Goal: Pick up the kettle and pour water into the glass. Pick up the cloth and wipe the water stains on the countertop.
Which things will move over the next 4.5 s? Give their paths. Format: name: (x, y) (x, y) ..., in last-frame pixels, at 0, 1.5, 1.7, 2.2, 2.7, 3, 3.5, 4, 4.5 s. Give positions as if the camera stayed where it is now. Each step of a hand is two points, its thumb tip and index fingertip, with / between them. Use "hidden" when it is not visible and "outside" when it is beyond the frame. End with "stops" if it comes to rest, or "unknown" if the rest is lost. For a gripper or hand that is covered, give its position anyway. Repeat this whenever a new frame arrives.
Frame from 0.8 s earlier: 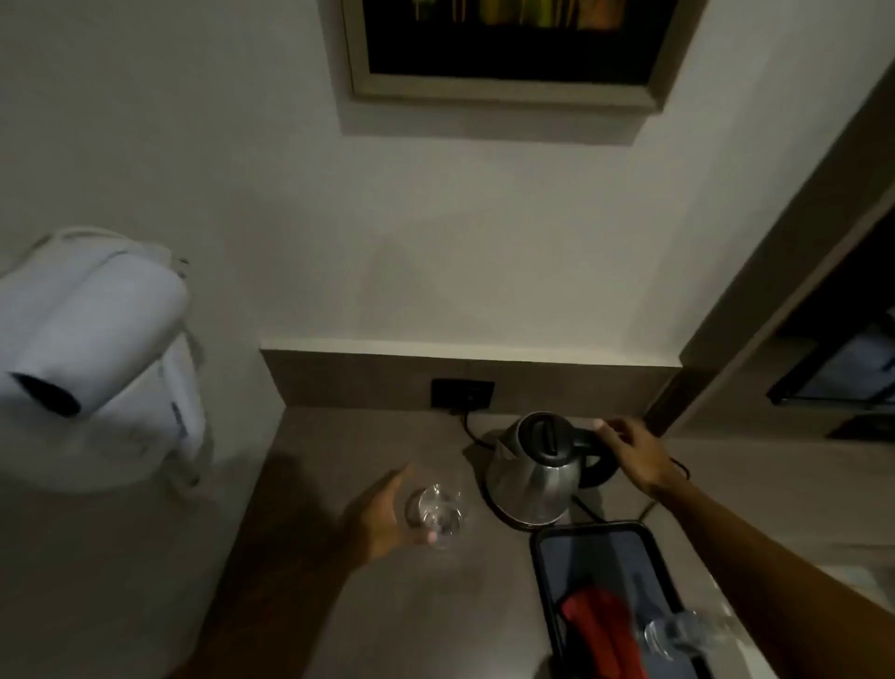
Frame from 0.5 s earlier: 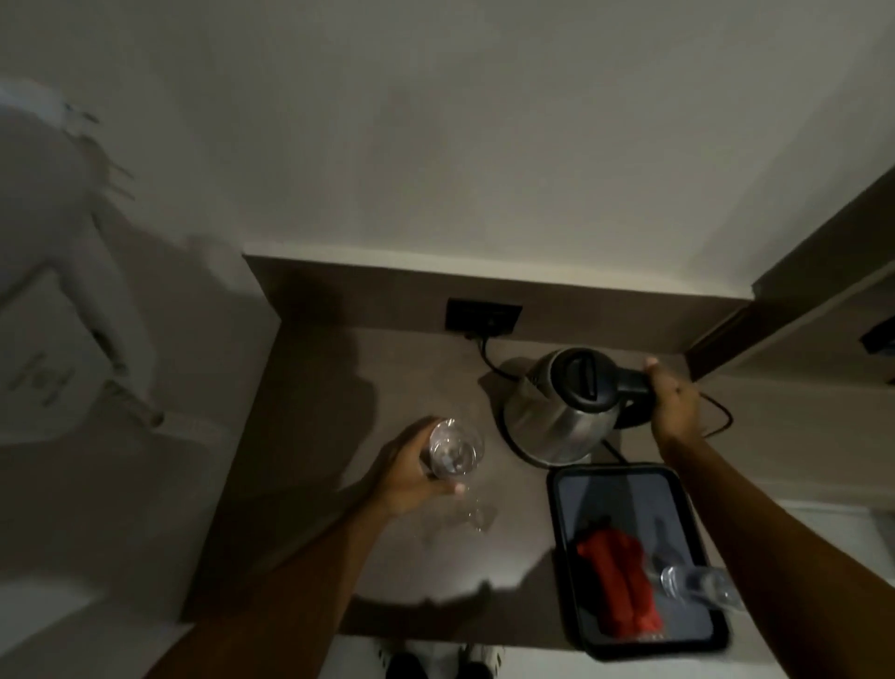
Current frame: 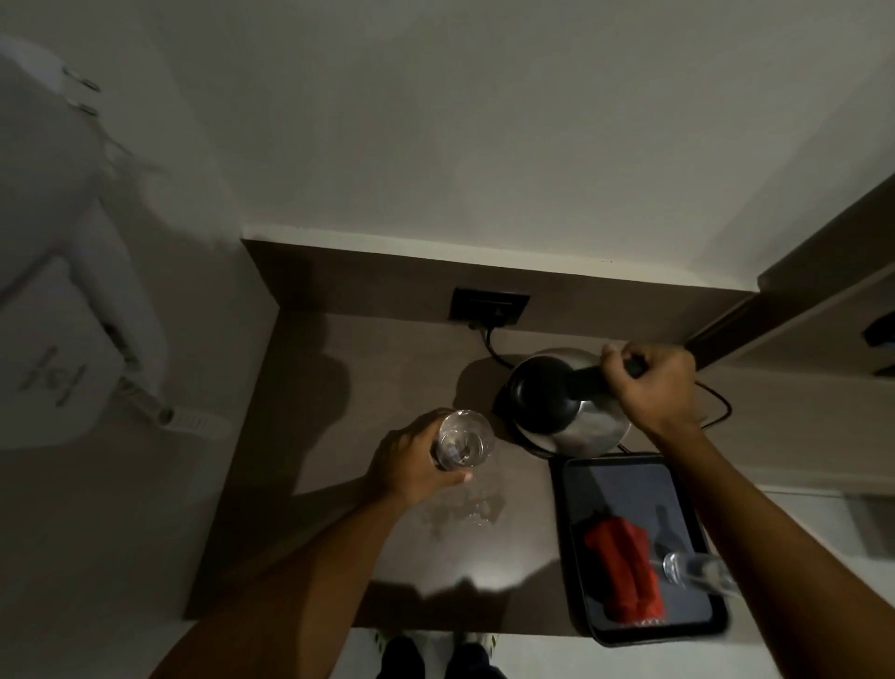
right hand: (605, 346)/(611, 379) (558, 332)/(606, 365) (559, 330)/(609, 363) (551, 338)/(602, 368) (616, 341)/(619, 377) (646, 352)/(642, 377) (649, 357)/(647, 383) (676, 349)/(653, 368) (611, 547)/(619, 513)

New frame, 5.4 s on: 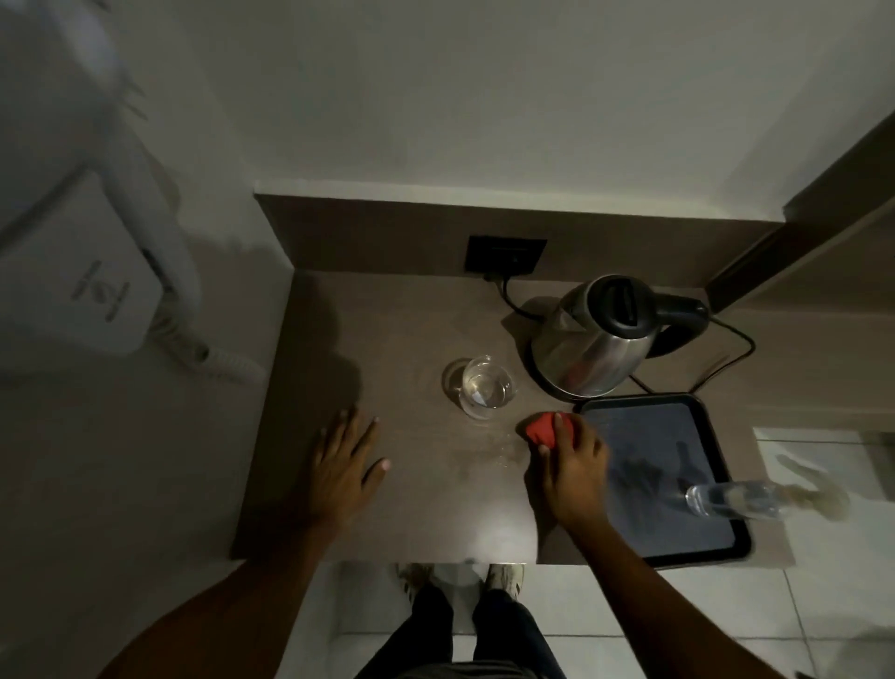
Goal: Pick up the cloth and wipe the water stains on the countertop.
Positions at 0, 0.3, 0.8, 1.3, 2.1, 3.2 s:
red cloth: (554, 437) (462, 444) (536, 427) (410, 483) (408, 504) (506, 456)
left hand: (388, 453)/(373, 426) (382, 463)/(373, 422) (370, 456)/(370, 418) (359, 458)/(368, 423) (364, 470)/(373, 427) (354, 460)/(368, 426)
right hand: (544, 449)/(561, 421) (446, 454)/(469, 436) (533, 438)/(552, 418) (412, 510)/(409, 468) (410, 527)/(401, 490) (492, 467)/(513, 445)

